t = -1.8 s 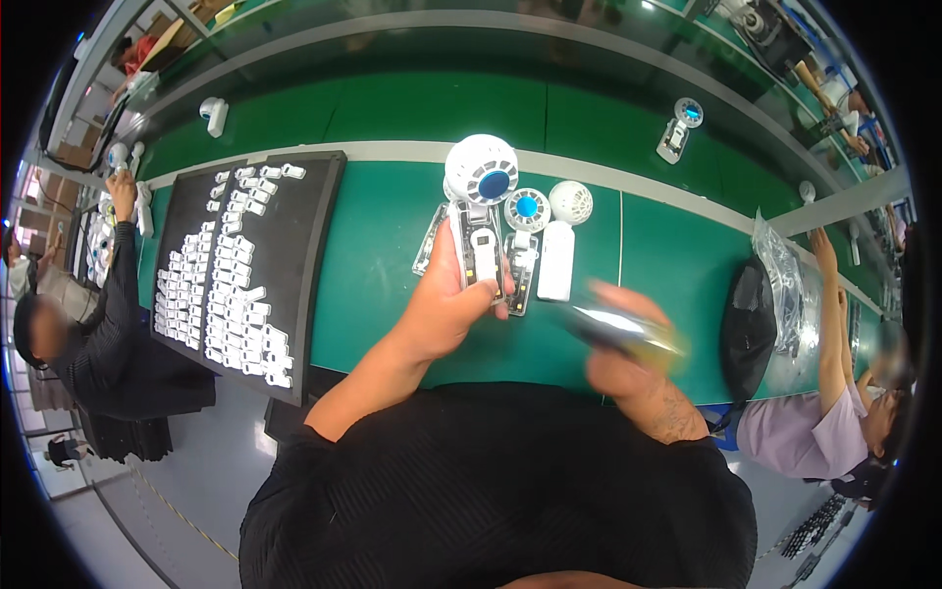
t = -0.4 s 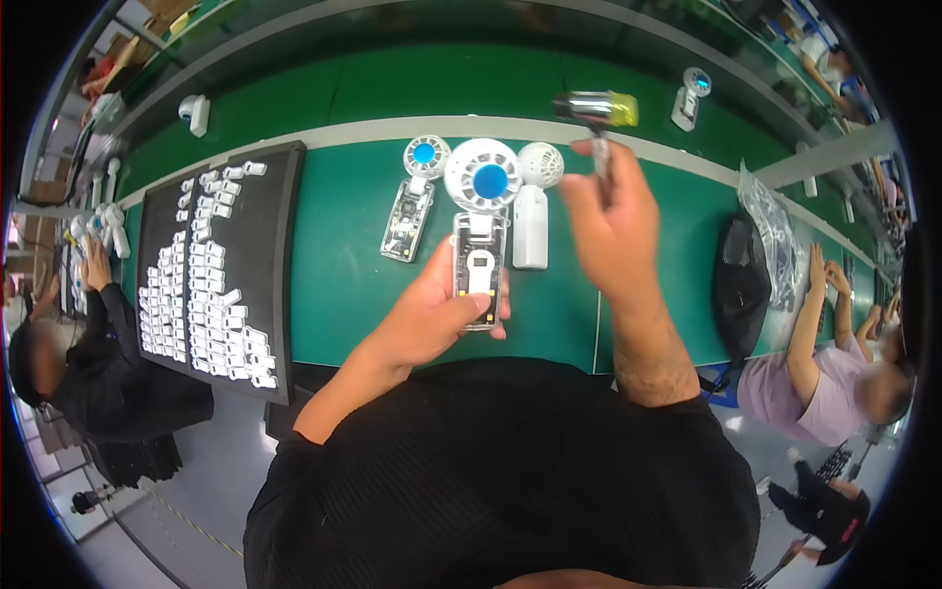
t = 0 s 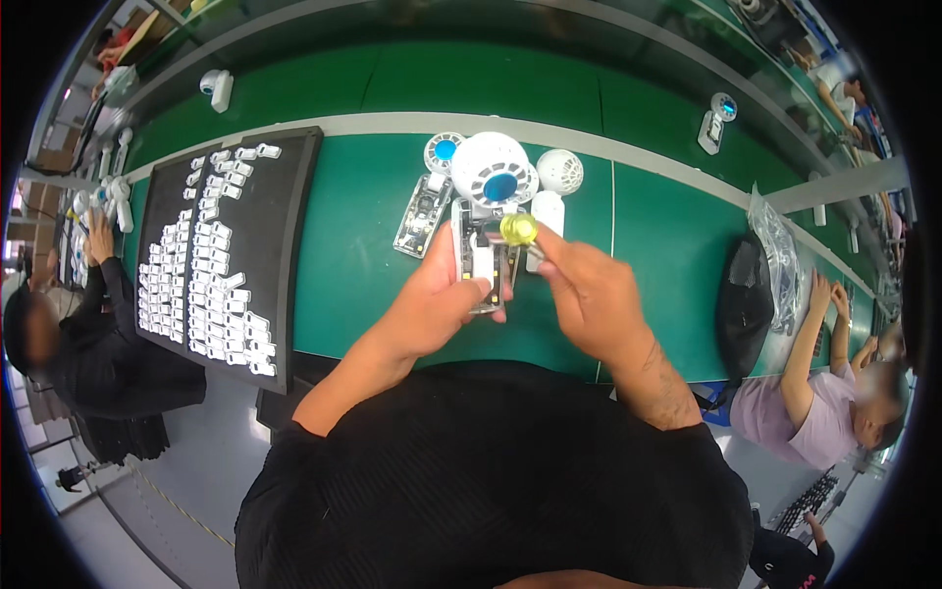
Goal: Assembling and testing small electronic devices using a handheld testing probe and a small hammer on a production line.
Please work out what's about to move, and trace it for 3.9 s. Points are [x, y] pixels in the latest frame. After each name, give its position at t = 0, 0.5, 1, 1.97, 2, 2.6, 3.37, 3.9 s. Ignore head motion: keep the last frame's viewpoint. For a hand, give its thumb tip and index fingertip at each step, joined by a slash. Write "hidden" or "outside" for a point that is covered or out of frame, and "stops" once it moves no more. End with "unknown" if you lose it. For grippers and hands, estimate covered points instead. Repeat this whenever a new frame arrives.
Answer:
small hammer with yellow and black tips: [530, 243] [630, 364] [579, 267] [810, 494] [808, 500] [703, 272] [674, 204] [689, 228]
white handheld fan with blue center: [486, 224] [471, 215] [448, 219] [415, 214] [417, 217] [372, 296] [299, 438] [364, 82]
left hand: [485, 286]/[492, 224] [483, 292]/[476, 205] [462, 264]/[459, 198] [417, 243]/[435, 211] [417, 244]/[435, 211] [399, 265]/[420, 239] [378, 348]/[361, 288] [371, 103]/[368, 102]
right hand: [550, 284]/[544, 244] [559, 323]/[552, 273] [575, 297]/[565, 266] outside outside [678, 257]/[672, 263] [656, 215]/[653, 222] [665, 225]/[659, 234]

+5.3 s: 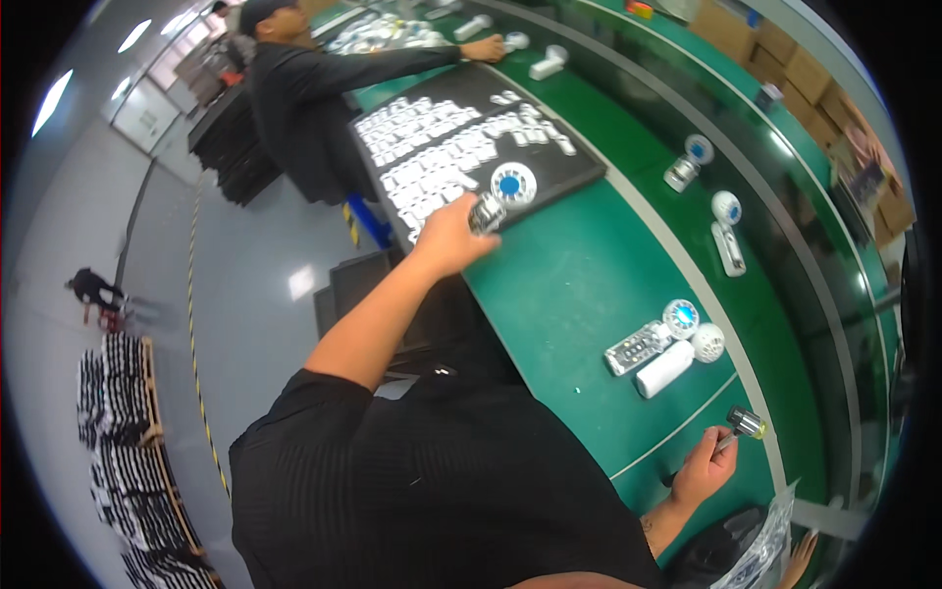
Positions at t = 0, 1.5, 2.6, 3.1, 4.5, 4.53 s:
small hammer with yellow and black tips: [729, 437] [713, 372] [682, 368] [676, 356] [668, 416] [668, 432]
white handheld fan with blue center: [497, 203] [650, 282] [659, 294] [670, 295] [665, 274] [668, 273]
small white plastic button cover: hidden [680, 375] [632, 348] [632, 333] [619, 310] [623, 310]
left hand: [500, 245]/[480, 214] [632, 342]/[643, 304] [615, 346]/[643, 301] [623, 356]/[650, 297] [610, 332]/[636, 292] [611, 333]/[639, 293]
right hand: [714, 429]/[707, 435] [690, 376]/[681, 378] [630, 356]/[646, 342] [627, 340]/[646, 335] [652, 376]/[671, 345] [649, 368]/[667, 337]

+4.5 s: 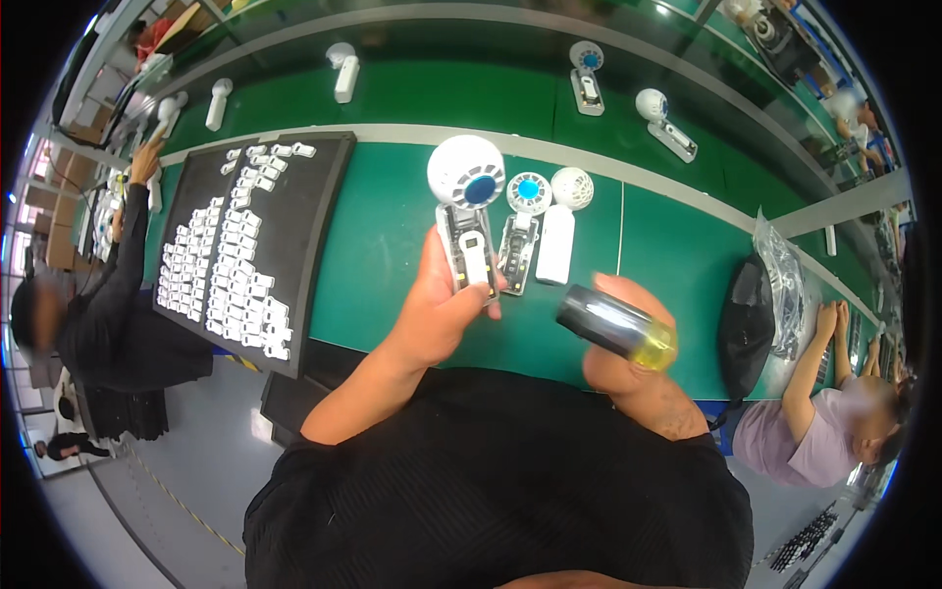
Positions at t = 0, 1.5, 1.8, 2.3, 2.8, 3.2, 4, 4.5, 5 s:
small hammer with yellow and black tips: [618, 330] [616, 232] [616, 227] [614, 230] [612, 230] [616, 229] [613, 230] [622, 229] [562, 213]
white handheld fan with blue center: [468, 218] [444, 206] [424, 196] [428, 60] stops
white handheld fan with blue center: [521, 233] [521, 233] [521, 233] [521, 233] [521, 233] [502, 224] [258, 178] [372, 185] [519, 267]
white handheld fan with blue center: [343, 71] [343, 71] [343, 71] [387, 59] [391, 49] stops
small white plastic button cover: [474, 256] [442, 255] [444, 247] hidden hidden hidden hidden hidden hidden
left hand: [484, 287]/[474, 226] [442, 255]/[458, 233] [448, 250]/[459, 227] [451, 111]/[443, 94] [496, 164]/[466, 147] [505, 245]/[503, 232] [274, 191]/[251, 186] [393, 215]/[372, 180] [524, 299]/[512, 250]
right hand: [545, 291]/[535, 251] [621, 244]/[618, 233] [622, 240]/[619, 229] [621, 245]/[620, 234] [619, 241]/[616, 231] [622, 241]/[620, 231] [619, 242]/[617, 229] [594, 252]/[594, 232] [534, 274]/[536, 249]

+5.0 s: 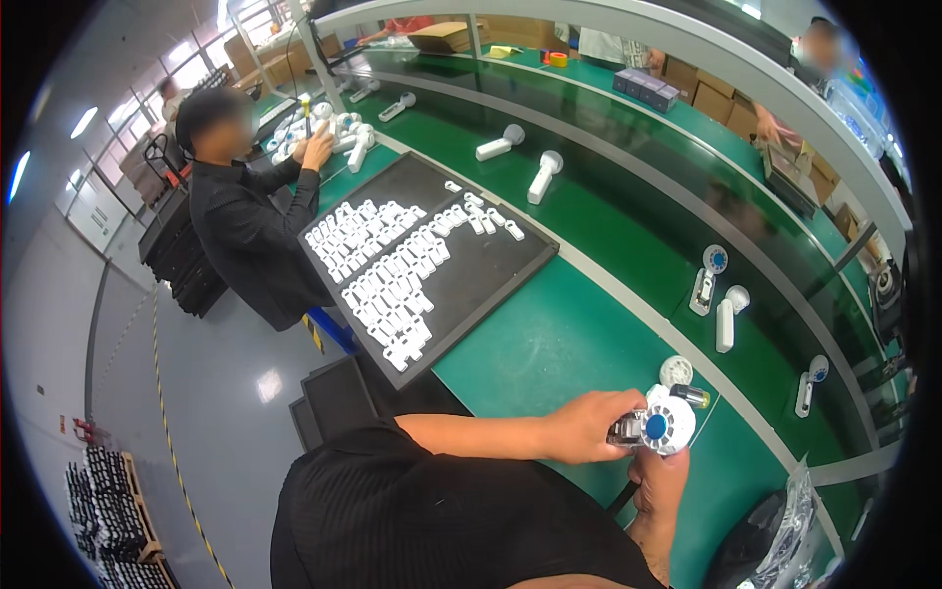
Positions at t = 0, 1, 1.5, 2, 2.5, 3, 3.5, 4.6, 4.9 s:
small hammer with yellow and black tips: [686, 403] [702, 422] [709, 428] [691, 427] [664, 413] [658, 402] [662, 404] [637, 422] [628, 425]
white handheld fan with blue center: [645, 427] [614, 377] [612, 380] [614, 369] [638, 377] [632, 374] [637, 374] [614, 365] [616, 364]
small white plastic button cover: hidden [665, 440] [671, 451] [643, 442] [625, 412] [622, 404] [625, 403] [602, 388] [605, 388]
left hand: [627, 451]/[642, 412] [604, 378]/[626, 376] [593, 384]/[615, 393] [600, 389]/[616, 373] [619, 438]/[635, 369] [616, 425]/[625, 370] [619, 424]/[628, 367] [596, 415]/[614, 363] [590, 425]/[617, 366]
right hand: [643, 437]/[653, 420] [681, 428]/[675, 423] [681, 448]/[681, 430] [648, 446]/[659, 425] [623, 418]/[638, 403] [619, 413]/[628, 412] [620, 415]/[626, 415] [638, 444]/[647, 416] [636, 449]/[640, 422]

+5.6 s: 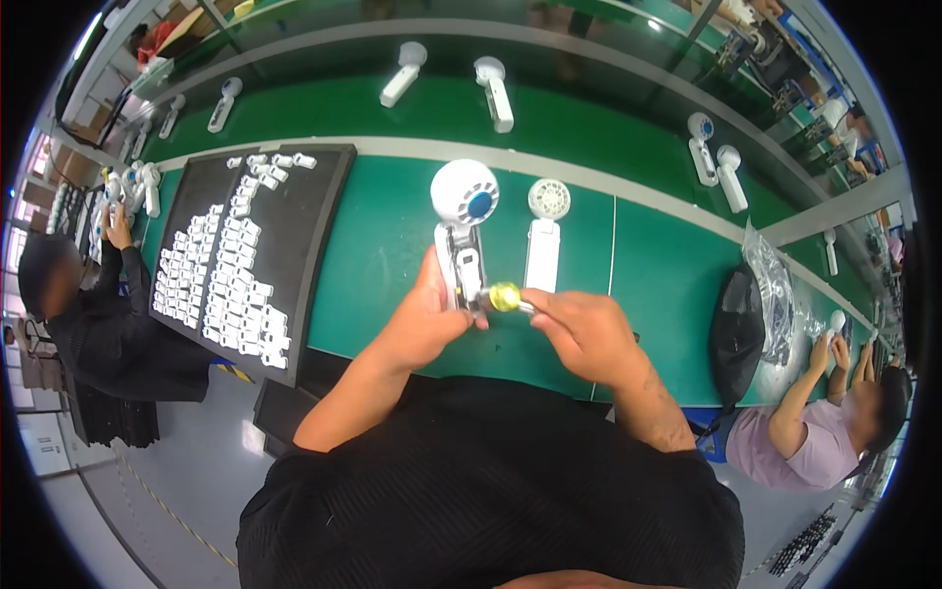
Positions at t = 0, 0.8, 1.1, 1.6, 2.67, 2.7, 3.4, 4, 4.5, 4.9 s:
small hammer with yellow and black tips: [523, 303] [572, 255] [626, 238] [608, 245] [607, 243] [606, 243] [617, 252] [518, 274] [632, 255] [633, 251]
white handheld fan with blue center: [462, 236] [464, 256] [469, 251] [479, 245] [472, 246] [472, 246] [463, 238] [469, 245] [444, 241] [502, 207]
small white plastic button cover: [468, 271] [465, 278] [464, 276] [463, 275] [455, 272] [455, 272] [459, 271] [467, 276] [461, 248] [457, 230]
left hand: [474, 313]/[472, 238] [467, 278]/[477, 264] [465, 280]/[479, 266] [463, 280]/[480, 264] [465, 284]/[478, 262] [465, 285]/[478, 261] [461, 303]/[471, 247] [470, 299]/[480, 248] [440, 268]/[457, 261] [463, 252]/[471, 224]
right hand: [545, 317]/[531, 293] [577, 273]/[571, 248] [627, 256]/[624, 239] [614, 258]/[611, 245] [613, 258]/[610, 245] [613, 258]/[610, 245] [616, 275]/[613, 256] [536, 294]/[529, 262] [634, 270]/[634, 254] [638, 268]/[639, 256]

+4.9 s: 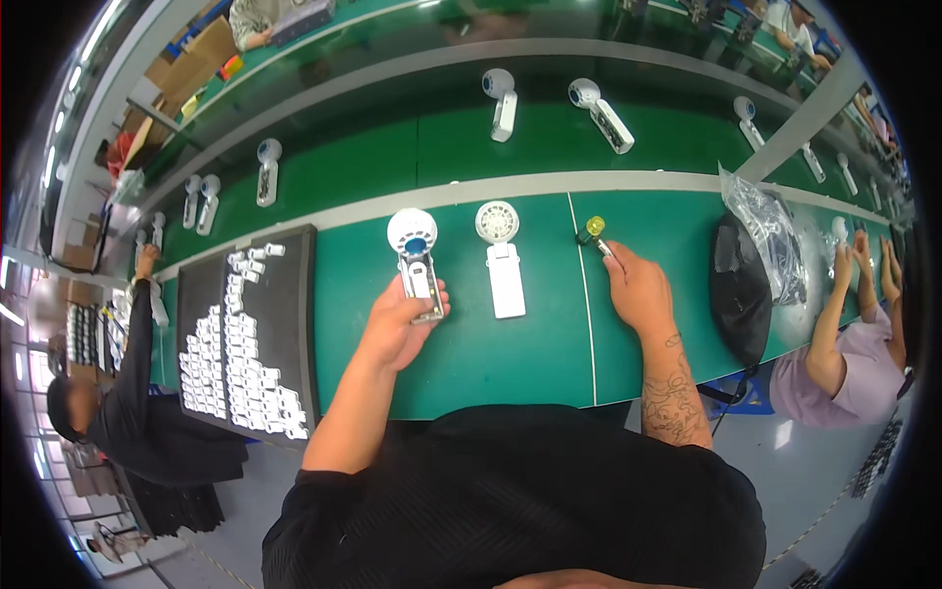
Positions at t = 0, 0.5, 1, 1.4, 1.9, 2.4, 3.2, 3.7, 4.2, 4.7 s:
small hammer with yellow and black tips: [602, 244] [601, 248] [657, 124] [549, 187] [660, 236] [652, 225] [459, 278] [473, 278] [449, 294] [417, 297]
white handheld fan with blue center: [417, 265] [424, 126] [392, 155] stops
white handheld fan with blue center: [602, 115] [602, 115] [637, 114] [482, 184] [264, 320] [277, 340] [406, 307] [347, 317] [360, 321] [347, 313]
small white plastic button cover: [419, 281] [425, 140] hidden hidden hidden hidden hidden hidden hidden hidden
small white plastic button cover: hidden hidden hidden hidden hidden hidden [451, 335] [445, 312] [419, 333] [388, 338]
left hand: [429, 300]/[432, 272] [427, 165]/[421, 154] [426, 323]/[418, 296] [463, 314]/[462, 268] [286, 338]/[271, 341] [285, 364]/[266, 365] [411, 340]/[399, 305] [345, 326]/[363, 311] [352, 336]/[370, 318] [335, 337]/[361, 311]
right hand: [611, 260]/[610, 247] [609, 261]/[607, 246] [648, 143]/[661, 136] [535, 218]/[527, 224] [625, 225]/[620, 223] [627, 215]/[618, 216] [446, 306]/[441, 295] [444, 305]/[439, 286] [419, 328]/[417, 305] [389, 335]/[392, 310]

